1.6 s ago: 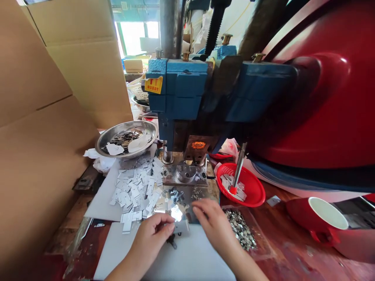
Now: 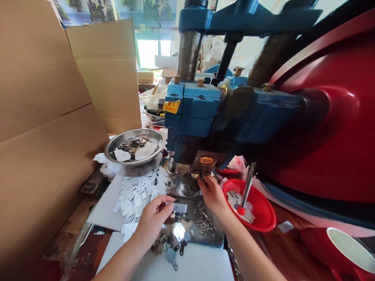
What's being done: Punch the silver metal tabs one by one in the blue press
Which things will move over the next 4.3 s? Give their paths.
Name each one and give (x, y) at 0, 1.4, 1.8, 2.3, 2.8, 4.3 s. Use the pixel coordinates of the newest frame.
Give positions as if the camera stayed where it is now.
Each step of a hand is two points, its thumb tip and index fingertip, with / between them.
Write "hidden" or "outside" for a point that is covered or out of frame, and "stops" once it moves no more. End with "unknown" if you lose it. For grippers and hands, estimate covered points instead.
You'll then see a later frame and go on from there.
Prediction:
rectangular silver plate: (179, 208) (192, 178) (192, 178) (192, 182) stops
silver metal tab with hole: hidden hidden hidden hidden (177, 208) (188, 179)
left hand: (174, 205)/(174, 201) (187, 179)/(191, 175) (188, 180)/(196, 175) (172, 192)/(175, 193) (173, 207)/(174, 209) (184, 178)/(186, 176)
right hand: (199, 180)/(195, 181) (196, 179)/(194, 176) (196, 179)/(193, 176) (206, 195)/(203, 194) (211, 201)/(206, 197) (196, 187)/(193, 180)

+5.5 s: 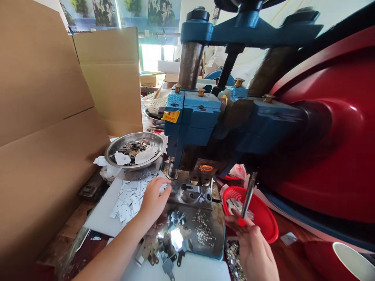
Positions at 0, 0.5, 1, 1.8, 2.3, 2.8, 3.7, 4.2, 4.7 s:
rectangular silver plate: hidden hidden (159, 219) (167, 212) (180, 211) (186, 211) (192, 188) stops
left hand: (168, 187)/(172, 183) (147, 211)/(150, 211) (157, 222)/(156, 221) (159, 209)/(163, 205) (170, 205)/(177, 206) (179, 213)/(183, 201) (181, 183)/(185, 176) (178, 217)/(174, 214) (172, 208)/(178, 204)
right hand: (248, 223)/(231, 214) (206, 195)/(204, 192) (241, 214)/(243, 210) (194, 190)/(191, 189) (192, 204)/(184, 202) (193, 210)/(190, 203) (202, 189)/(200, 185) (213, 214)/(209, 213) (207, 209)/(202, 203)

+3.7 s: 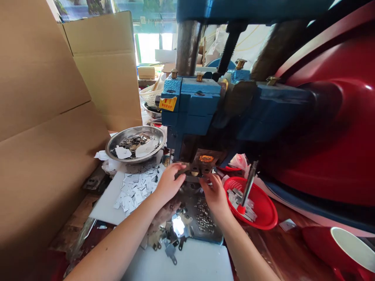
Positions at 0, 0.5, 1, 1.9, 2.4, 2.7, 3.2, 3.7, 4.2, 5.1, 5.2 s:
silver metal tab with hole: hidden hidden hidden (179, 193) (184, 182) (191, 177) (188, 178) (188, 178) (189, 178) hidden hidden
left hand: (181, 175)/(185, 168) (179, 207)/(175, 205) (173, 199)/(179, 195) (176, 195)/(177, 191) (180, 180)/(182, 178) (187, 175)/(188, 175) (186, 176)/(188, 174) (165, 183)/(168, 180) (161, 203)/(163, 203) (165, 204)/(167, 205) (165, 204)/(165, 207)
right hand: (202, 179)/(201, 176) (213, 203)/(209, 202) (207, 199)/(202, 194) (204, 184)/(200, 184) (193, 185)/(190, 180) (197, 185)/(193, 179) (193, 185)/(191, 178) (244, 211)/(233, 200) (200, 181)/(201, 178) (201, 208)/(197, 211) (202, 204)/(197, 208)

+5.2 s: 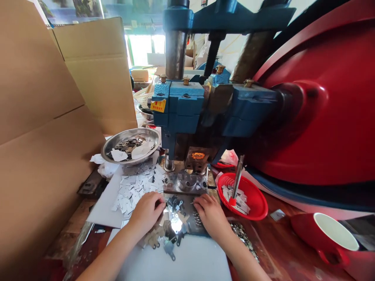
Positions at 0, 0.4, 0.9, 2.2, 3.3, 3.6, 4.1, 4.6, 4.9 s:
rectangular silver plate: hidden hidden hidden hidden (180, 213) (182, 211) (188, 177) (189, 174) (187, 177)
left hand: (162, 202)/(163, 205) (166, 213)/(169, 212) (157, 191)/(160, 186) (156, 181)/(159, 182) (171, 205)/(175, 211) (178, 215)/(180, 209) (184, 178)/(183, 179) (185, 175)/(187, 168) (164, 191)/(172, 184)
right hand: (198, 200)/(194, 204) (189, 173)/(189, 175) (196, 177)/(193, 176) (204, 210)/(200, 208) (190, 205)/(182, 205) (194, 207)/(186, 205) (194, 178)/(192, 178) (192, 173)/(191, 172) (206, 191)/(207, 193)

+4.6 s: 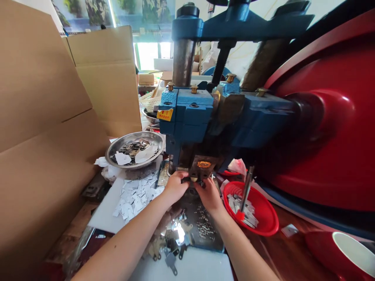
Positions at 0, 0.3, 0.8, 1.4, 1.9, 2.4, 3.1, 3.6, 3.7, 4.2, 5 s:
silver metal tab with hole: hidden hidden hidden hidden hidden hidden hidden hidden (174, 219) (182, 190) (190, 182)
left hand: (189, 182)/(191, 175) (167, 198)/(175, 192) (171, 231)/(173, 231) (172, 230)/(177, 228) (171, 229)/(175, 229) (171, 228)/(175, 229) (170, 228)/(174, 229) (169, 226)/(173, 225) (169, 222)/(173, 219) (179, 190)/(181, 188) (185, 181)/(187, 181)
right hand: (196, 181)/(195, 179) (211, 201)/(211, 203) (207, 218)/(203, 218) (205, 203)/(202, 200) (205, 203)/(202, 197) (212, 204)/(207, 198) (214, 204)/(209, 198) (214, 205)/(210, 204) (213, 202)/(209, 202) (193, 186)/(190, 184) (195, 191)/(192, 184)

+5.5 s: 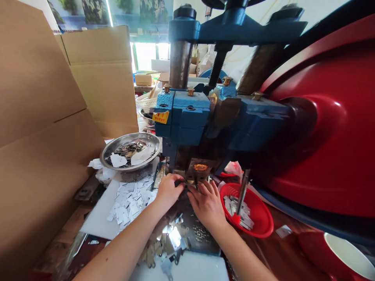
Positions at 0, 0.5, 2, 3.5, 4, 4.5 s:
rectangular silver plate: hidden hidden hidden (179, 213) (188, 184) (188, 187)
left hand: (182, 183)/(183, 180) (161, 190)/(164, 186) (173, 222)/(174, 212) (173, 219)/(176, 206) (183, 184)/(184, 177) (174, 209)/(177, 212)
right hand: (189, 192)/(186, 186) (240, 216)/(230, 206) (195, 201)/(192, 201) (190, 221)/(184, 218) (192, 184)/(192, 183) (202, 199)/(198, 197)

